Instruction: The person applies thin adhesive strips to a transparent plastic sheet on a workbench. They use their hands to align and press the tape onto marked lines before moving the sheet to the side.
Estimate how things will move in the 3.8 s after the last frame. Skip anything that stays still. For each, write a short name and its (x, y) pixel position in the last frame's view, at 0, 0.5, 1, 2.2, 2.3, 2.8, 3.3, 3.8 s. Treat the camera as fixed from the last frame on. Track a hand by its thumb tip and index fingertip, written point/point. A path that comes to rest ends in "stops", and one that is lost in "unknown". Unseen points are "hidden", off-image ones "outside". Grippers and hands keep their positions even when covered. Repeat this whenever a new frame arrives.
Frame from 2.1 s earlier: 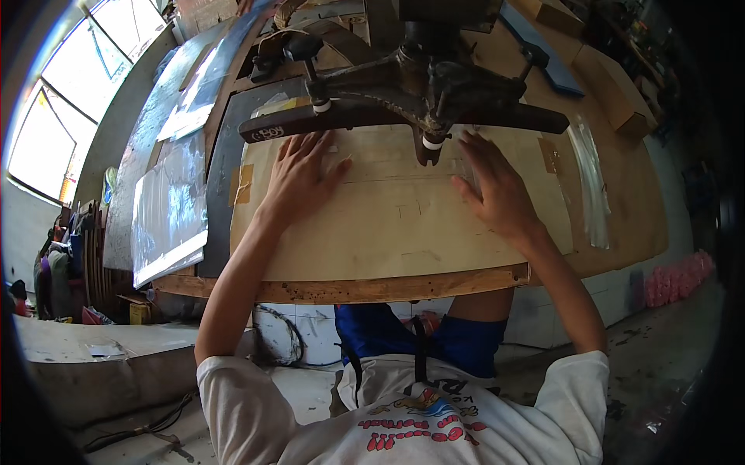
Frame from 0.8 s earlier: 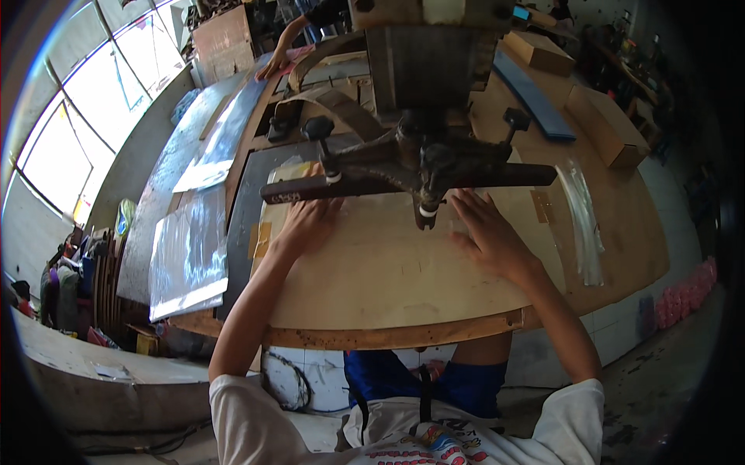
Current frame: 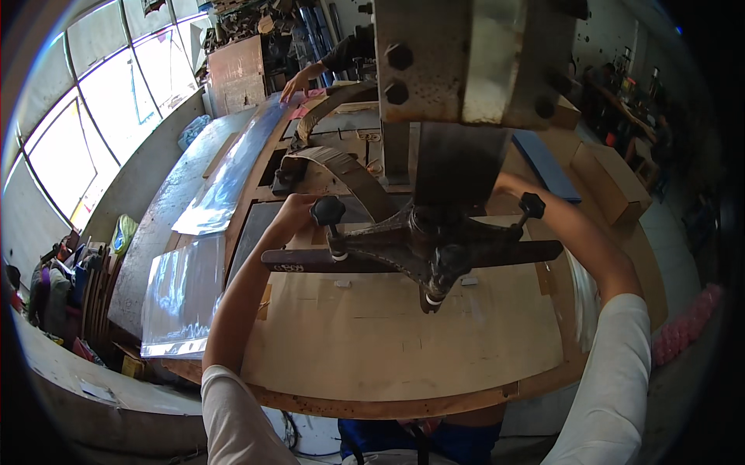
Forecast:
left hand: (322, 199)/(330, 198) (340, 198)/(337, 175) (274, 210)/(282, 202) (339, 283)/(336, 260) (337, 282)/(336, 261) (336, 286)/(338, 264) (331, 293)/(332, 268) (331, 301)/(333, 270)
right hand: (453, 186)/(458, 195) (462, 190)/(460, 186) (534, 162)/(532, 155) (449, 296)/(456, 259) (452, 297)/(457, 262) (462, 292)/(468, 263) (464, 294)/(477, 257) (465, 302)/(478, 264)

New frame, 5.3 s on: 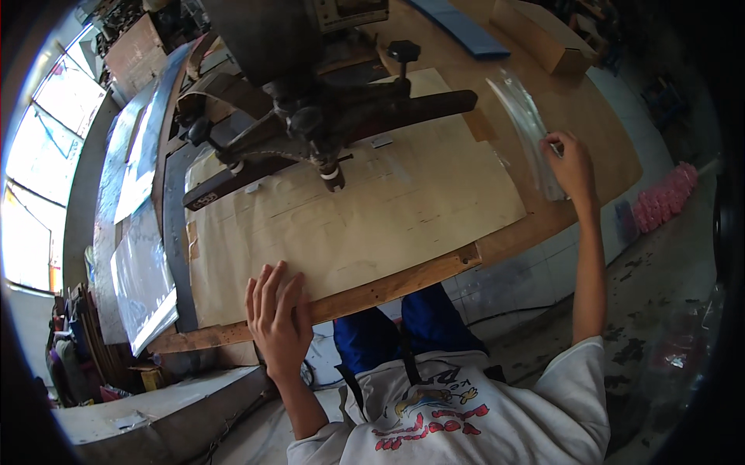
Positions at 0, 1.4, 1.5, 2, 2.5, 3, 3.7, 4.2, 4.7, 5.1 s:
thin clear plastic strip: (530, 130) (425, 244) (412, 245) (384, 250) (361, 222) (351, 217) (348, 242) (347, 214) (341, 216) (339, 223)
right hand: (543, 138)/(548, 137) (483, 213)/(484, 211) (468, 214)/(470, 213) (439, 209)/(439, 206) (393, 189)/(400, 138) (371, 184)/(391, 129) (381, 235)/(393, 224) (406, 193)/(388, 186) (402, 192)/(385, 186) (407, 203)/(392, 199)

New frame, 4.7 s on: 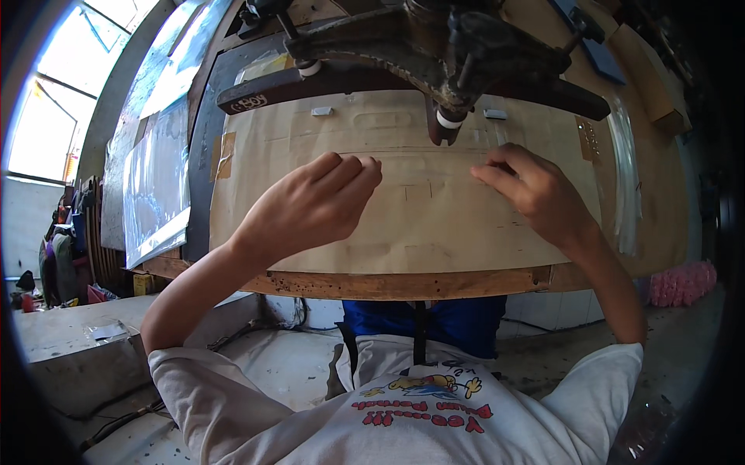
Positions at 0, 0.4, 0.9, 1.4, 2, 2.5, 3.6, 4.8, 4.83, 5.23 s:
thin clear plastic strip: (424, 180) (421, 189) (404, 153) stops
left hand: (347, 181)/(361, 169) (346, 187)/(363, 168) (339, 140)/(356, 124) (335, 142)/(350, 126) (337, 139)/(350, 130) (335, 130)/(349, 124) (333, 132)/(346, 129) (336, 262)/(318, 219) (342, 270)/(325, 223) unknown
right hand: (499, 179)/(484, 166) (501, 195)/(488, 184) (481, 154)/(466, 142) (472, 146)/(464, 133) (473, 137)/(463, 127) (465, 131)/(458, 117) (472, 138)/(459, 126) (527, 239)/(527, 214) (528, 237)/(528, 213) (532, 229)/(531, 211)

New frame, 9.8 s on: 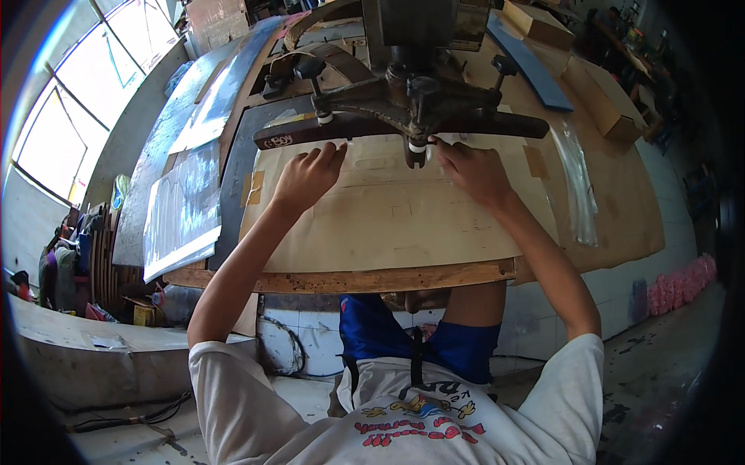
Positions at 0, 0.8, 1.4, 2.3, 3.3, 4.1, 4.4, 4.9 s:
clear plastic sheet: (393, 162) (391, 163) (416, 282) (624, 409) hidden hidden hidden hidden
thin clear plastic strip: (390, 172) (390, 176) (419, 339) (620, 416) hidden hidden hidden hidden
clear plastic sheet: hidden hidden hidden (182, 222) (262, 209) (396, 166) (390, 160) (392, 166)
left hand: (328, 158)/(339, 140) (346, 159)/(343, 155) (363, 296)/(354, 290) (268, 295)/(256, 277) (290, 208)/(300, 181) (338, 205)/(355, 180) (314, 169)/(323, 150) (330, 169)/(330, 137)
right hand: (442, 155)/(435, 136) (437, 152)/(433, 144) (472, 285)/(476, 282) (638, 382)/(638, 365) (578, 333)/(577, 336) (467, 175)/(467, 165) (461, 150)/(453, 135) (449, 160)/(451, 134)

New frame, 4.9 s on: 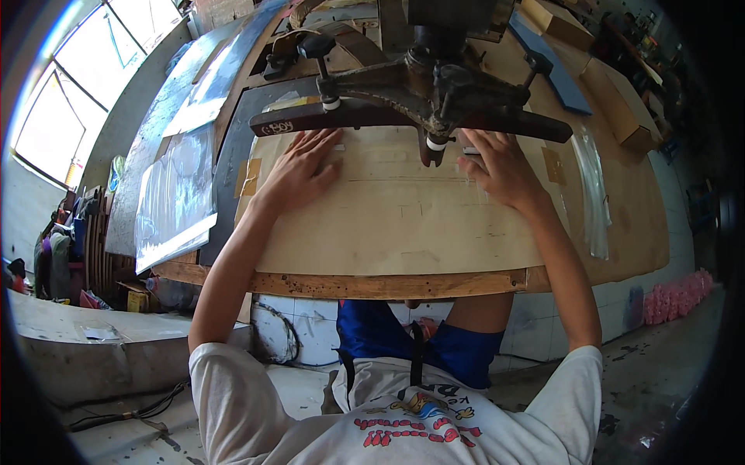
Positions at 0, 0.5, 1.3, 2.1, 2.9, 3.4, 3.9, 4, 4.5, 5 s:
left hand: (334, 159)/(336, 124) (328, 154)/(327, 136) (329, 152)/(328, 134) (317, 166)/(322, 142) (317, 164)/(324, 140) (315, 166)/(325, 145) (317, 174)/(320, 141) (317, 175)/(320, 139) (314, 186)/(319, 155) (314, 186)/(319, 158)
right hand: (463, 157)/(467, 129) (466, 159)/(471, 135) (471, 160)/(478, 144) (469, 170)/(478, 140) (472, 169)/(482, 140) (473, 171)/(482, 140) (474, 172)/(485, 144) (475, 171)/(486, 143) (470, 178)/(482, 148) (469, 178)/(480, 151)

